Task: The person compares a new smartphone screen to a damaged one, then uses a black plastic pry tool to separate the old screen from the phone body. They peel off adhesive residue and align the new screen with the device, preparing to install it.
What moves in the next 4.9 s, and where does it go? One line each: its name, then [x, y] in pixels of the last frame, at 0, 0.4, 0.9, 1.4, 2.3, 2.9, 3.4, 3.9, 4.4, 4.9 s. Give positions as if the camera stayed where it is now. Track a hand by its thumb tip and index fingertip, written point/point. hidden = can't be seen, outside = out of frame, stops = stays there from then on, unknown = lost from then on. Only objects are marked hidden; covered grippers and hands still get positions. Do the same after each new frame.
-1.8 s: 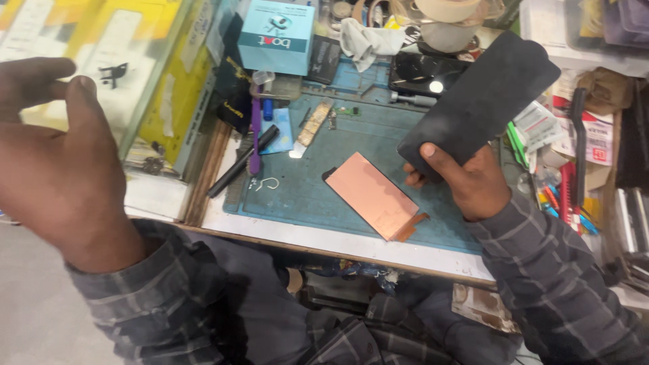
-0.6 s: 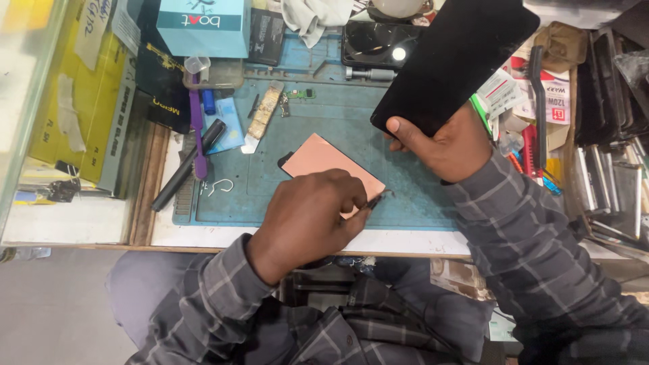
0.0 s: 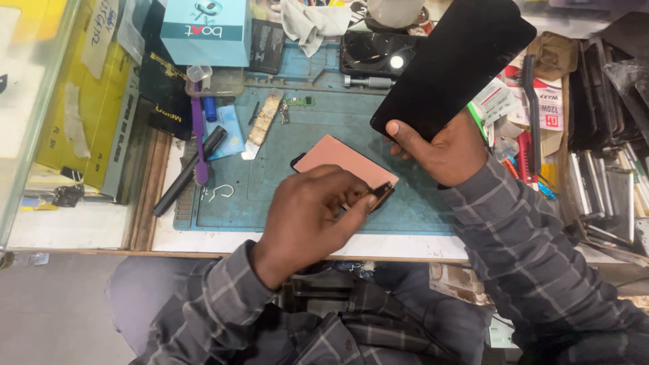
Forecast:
copper-backed phone screen: [343, 165] [341, 150] [325, 142] [308, 134] [322, 141] [330, 152] [316, 141] [293, 139] [298, 137] [296, 142]
thin black pry card: [454, 71] [452, 70] [464, 74] [454, 74] [453, 74] [445, 75] [442, 77] [440, 76] [409, 88] [398, 76]
left hand: [367, 202]/[362, 198] [325, 158]/[325, 160] [281, 129]/[292, 140] [271, 118]/[279, 117] [295, 138]/[303, 130] [290, 134]/[304, 137] [282, 133]/[276, 92] [226, 102]/[247, 100] [273, 121]/[247, 101] [262, 121]/[253, 103]
right hand: [391, 125]/[392, 115] [390, 125]/[392, 117] [390, 123]/[391, 117] [384, 128]/[387, 123] [384, 128]/[385, 125] [381, 130]/[383, 132] [379, 131]/[379, 132] [381, 130]/[381, 130] [385, 145]/[391, 142] [391, 131]/[399, 126]

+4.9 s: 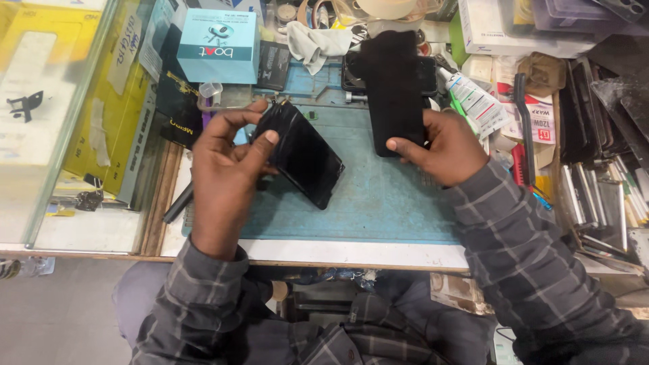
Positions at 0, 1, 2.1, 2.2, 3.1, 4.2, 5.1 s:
copper-backed phone screen: [300, 154] [267, 166] [265, 167] [265, 167] [268, 165] [262, 164] [293, 235]
thin black pry card: [396, 93] [382, 149] [357, 183] [357, 184] [355, 189] [356, 188] [352, 148]
left hand: [269, 134]/[261, 118] [227, 122]/[231, 111] [232, 123]/[235, 113] [231, 123]/[234, 112] [235, 124]/[235, 112] [230, 124]/[231, 113] [300, 196]/[305, 181]
right hand: [390, 145]/[397, 139] [409, 163]/[397, 131] [381, 192]/[362, 163] [380, 193]/[361, 164] [376, 197]/[345, 156] [384, 192]/[364, 166] [388, 151]/[366, 124]

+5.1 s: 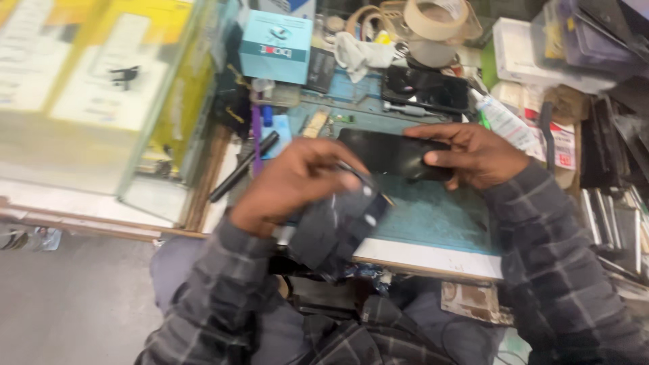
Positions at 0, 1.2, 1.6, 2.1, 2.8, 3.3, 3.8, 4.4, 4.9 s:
copper-backed phone screen: [340, 223] [344, 212] [321, 167] stops
thin black pry card: [393, 154] [358, 27] [419, 167] [402, 194] [414, 209] [417, 209] [412, 206] [407, 205] [405, 203]
left hand: [351, 187]/[357, 175] [360, 176]/[366, 167] [309, 117]/[316, 108] [313, 119]/[321, 109] [316, 122]/[321, 113] [318, 124]/[323, 115] [313, 120]/[318, 111] stops
right hand: [429, 160]/[408, 134] [422, 44]/[409, 32] [453, 177]/[449, 151] [430, 204]/[419, 177] [444, 217]/[433, 189] [445, 217]/[437, 186] [440, 213]/[439, 185] [404, 237]/[406, 231] [418, 222]/[423, 216]

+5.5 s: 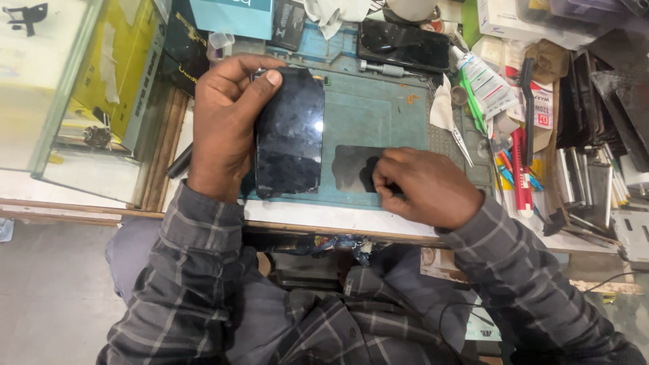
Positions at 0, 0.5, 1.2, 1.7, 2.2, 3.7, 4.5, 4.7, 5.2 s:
copper-backed phone screen: [289, 133] [293, 135] [300, 142] [298, 141] [300, 141] [319, 180] [265, 93] [276, 93] [287, 74]
thin black pry card: [375, 169] [378, 169] [381, 171] [384, 172] [382, 175] hidden [448, 72] [412, 176] [415, 176]
left hand: [276, 75]/[283, 65] [283, 78]/[290, 69] [292, 84]/[296, 74] [293, 87]/[298, 77] [295, 89]/[302, 82] [337, 131]/[342, 124] [210, 44]/[195, 11] [221, 49]/[208, 19] [239, 55]/[207, 16]
right hand: [384, 194]/[387, 183] [392, 174]/[392, 167] [401, 188]/[398, 140] [393, 169]/[394, 150] [390, 156]/[394, 150] [402, 46]/[399, 42] [480, 62]/[484, 48] [428, 151]/[417, 142] [406, 123]/[408, 122]

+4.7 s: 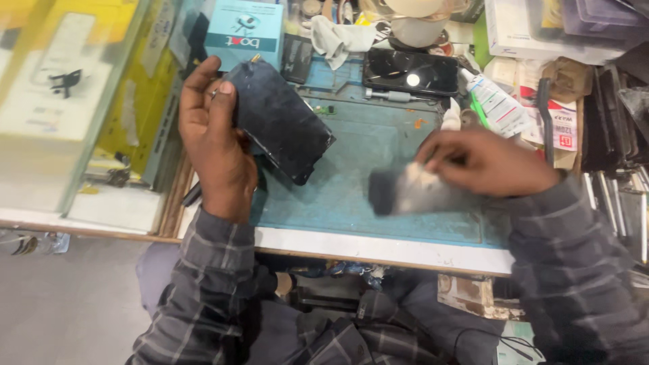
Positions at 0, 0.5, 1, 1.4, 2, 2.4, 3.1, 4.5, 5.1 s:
copper-backed phone screen: [279, 120] [288, 102] [293, 110] [330, 137] [336, 142] [341, 145] [342, 173] [344, 166] [342, 149]
left hand: [226, 85]/[214, 59] [241, 90]/[214, 57] [256, 94]/[228, 59] [304, 115]/[285, 80] [324, 131]/[323, 109] [313, 124]/[301, 89] [313, 145]/[315, 115] [304, 142]/[313, 121] [307, 150]/[308, 114]
right hand: [436, 165]/[424, 156] [413, 138]/[415, 136] [416, 122]/[414, 125] [342, 86]/[350, 86] [54, 40]/[57, 33] [381, 95]/[380, 89] [440, 125]/[434, 110] [438, 129]/[436, 116] [430, 215]/[413, 167]

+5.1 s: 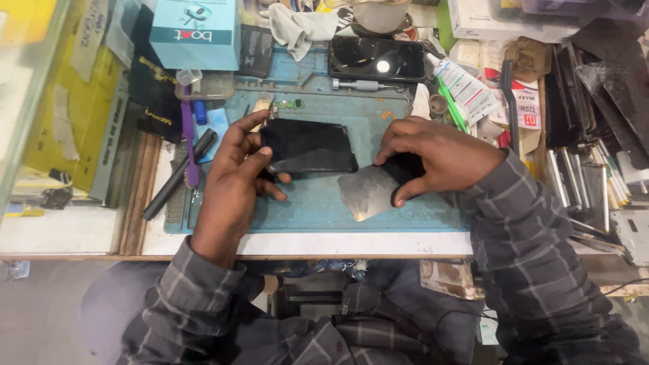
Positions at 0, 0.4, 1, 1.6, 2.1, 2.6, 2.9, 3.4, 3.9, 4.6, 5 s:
left hand: [268, 152]/[267, 113] [276, 152]/[266, 116] [278, 157]/[269, 114] [278, 169]/[271, 111] [278, 170]/[251, 99] [299, 174]/[264, 102] [304, 176]/[270, 101] [296, 166]/[280, 120] [295, 162]/[276, 127] [297, 163]/[283, 124] [300, 166]/[292, 140]
right hand: [400, 208]/[380, 160] [424, 184]/[421, 171] [448, 199]/[452, 189] [446, 200]/[449, 195] [443, 207]/[448, 200] [424, 194]/[427, 180] [400, 206]/[383, 150] [430, 189]/[425, 175] [439, 208]/[439, 197] [441, 213]/[443, 202] [439, 213]/[444, 200]

